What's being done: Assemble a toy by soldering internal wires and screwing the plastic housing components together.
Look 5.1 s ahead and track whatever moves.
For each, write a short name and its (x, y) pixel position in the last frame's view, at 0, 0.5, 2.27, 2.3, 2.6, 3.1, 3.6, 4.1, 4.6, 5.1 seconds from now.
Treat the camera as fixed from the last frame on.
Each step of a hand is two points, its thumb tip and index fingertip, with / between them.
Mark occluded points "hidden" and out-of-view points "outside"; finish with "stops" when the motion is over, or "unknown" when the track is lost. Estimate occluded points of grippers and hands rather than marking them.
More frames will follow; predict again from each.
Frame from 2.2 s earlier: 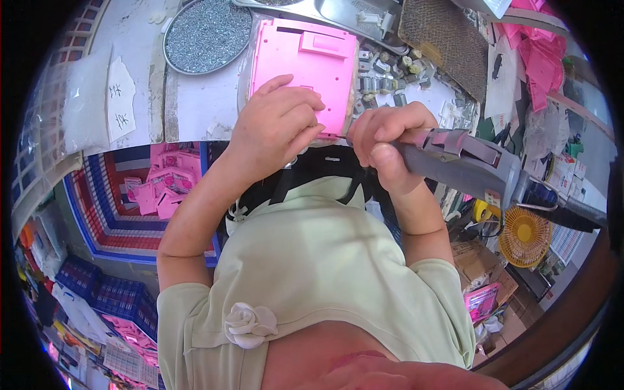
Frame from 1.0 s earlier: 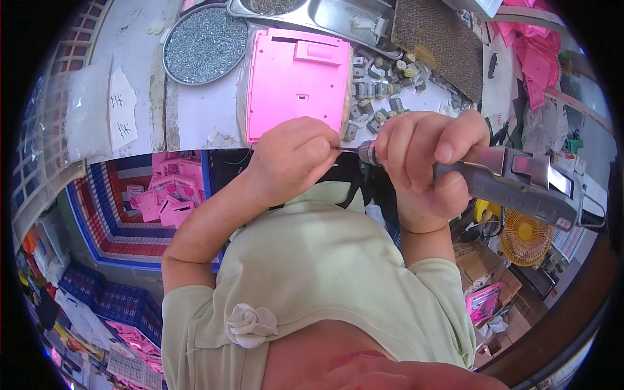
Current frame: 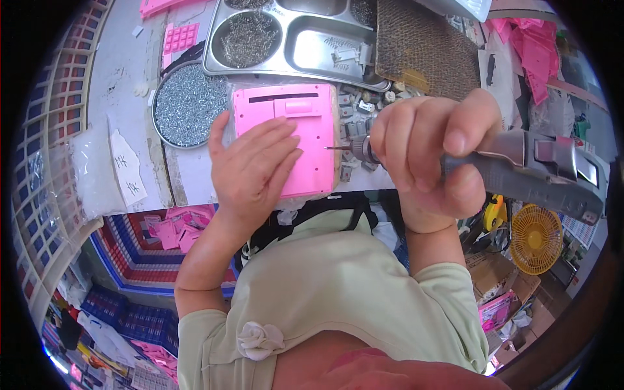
gray electric screwdriver: (497, 174) (480, 212) (485, 255) (482, 245) (455, 66) (479, 122) (434, 238) (407, 258) (482, 238) (448, 159)
left hand: (293, 152)/(295, 142) (316, 172)/(315, 168) (329, 198)/(320, 202) (329, 199)/(319, 202) (347, 150)/(321, 152) (447, 159)/(439, 168) (304, 175)/(297, 172) (307, 175)/(307, 166) (303, 175)/(288, 174) (280, 156)/(269, 162)
right hand: (476, 180)/(456, 129) (462, 225)/(447, 174) (422, 259)/(430, 216) (421, 252)/(429, 211) (369, 83)/(378, 80) (356, 110)/(367, 106) (353, 227)/(368, 201) (322, 228)/(341, 224) (419, 226)/(429, 181) (367, 160)/(372, 124)

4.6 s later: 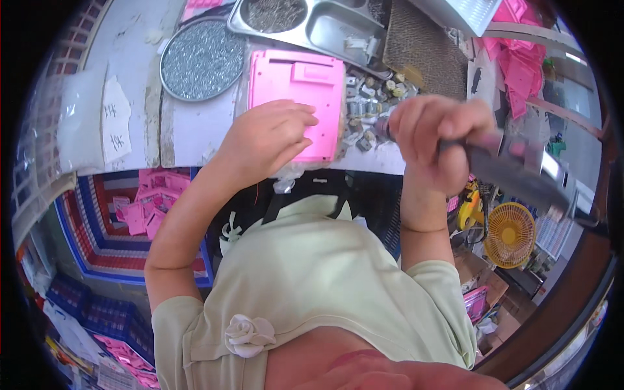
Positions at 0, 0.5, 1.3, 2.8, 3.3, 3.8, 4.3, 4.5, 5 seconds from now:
gray electric screwdriver: (497, 168) (465, 113) (435, 60) outside (353, 18) (372, 81) (347, 107) (339, 146) (382, 161)
left hand: (306, 142)/(294, 138) (285, 122)/(276, 125) (288, 126)/(278, 127) (270, 131)/(254, 140) (269, 134)/(260, 134) (260, 128)/(253, 119) (203, 66)/(201, 65) (205, 59)/(202, 60) (256, 151)/(258, 142)
right hand: (448, 159)/(451, 128) (407, 104)/(401, 86) (334, 49)/(357, 48) (254, 17)/(271, 19) (242, 49)/(263, 37) (289, 114)/(288, 80) (238, 138)/(250, 120) (240, 146)/(245, 137) (306, 216)/(311, 146)

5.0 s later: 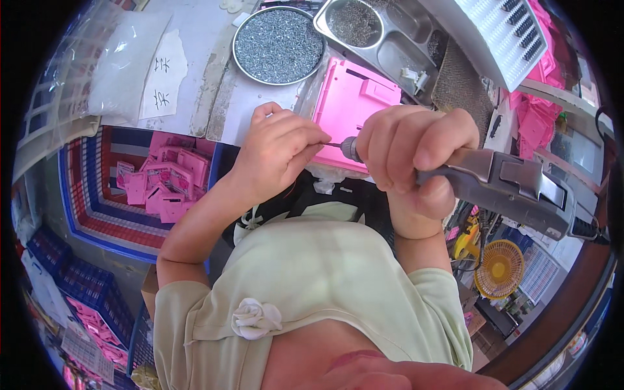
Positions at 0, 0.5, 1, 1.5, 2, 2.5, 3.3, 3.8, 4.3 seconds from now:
gray electric screwdriver: (483, 183) (465, 222) (423, 199) (495, 217) (498, 195) (490, 196) (540, 183) (537, 160) (529, 166)
closed pink toy housing: (351, 109) (351, 109) (351, 109) (351, 109) (351, 109) (351, 109) (157, 191) hidden hidden
left hand: (315, 147)/(322, 140) (317, 152)/(318, 145) (299, 152)/(320, 134) (304, 140)/(327, 130) (352, 147)/(368, 135) (349, 146)/(367, 134) (158, 206)/(163, 199) unknown
right hand: (430, 209)/(428, 160) (414, 216)/(418, 171) (353, 186)/(363, 163) (433, 203)/(427, 167) (440, 167)/(442, 156) (428, 180)/(432, 165) (492, 146)/(498, 135) (492, 128)/(495, 114) (489, 129)/(496, 123)

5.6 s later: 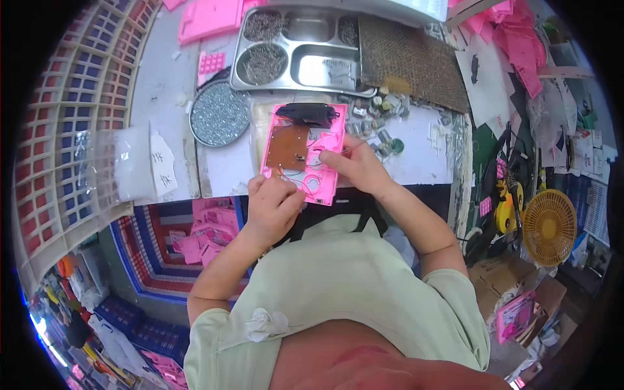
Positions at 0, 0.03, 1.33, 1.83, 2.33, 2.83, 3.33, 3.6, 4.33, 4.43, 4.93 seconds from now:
open pink housing with circuit board: (303, 151) (302, 151) (298, 138) (293, 139) stops
left hand: (299, 199)/(302, 194) (301, 201)/(304, 196) (285, 217)/(282, 218) (270, 195)/(266, 187) (270, 200)/(267, 192) (272, 195)/(268, 187) (271, 193)/(267, 186) (270, 193)/(268, 186) (259, 199)/(259, 187) (257, 199)/(259, 187) (291, 97)/(288, 92)
right hand: (321, 150)/(315, 145) (320, 155)/(318, 149) (281, 200)/(275, 183) (330, 161)/(322, 145) outside outside (320, 172)/(319, 160) (322, 174)/(319, 161) (420, 126)/(420, 120) (410, 114)/(411, 112) (425, 130)/(431, 132)

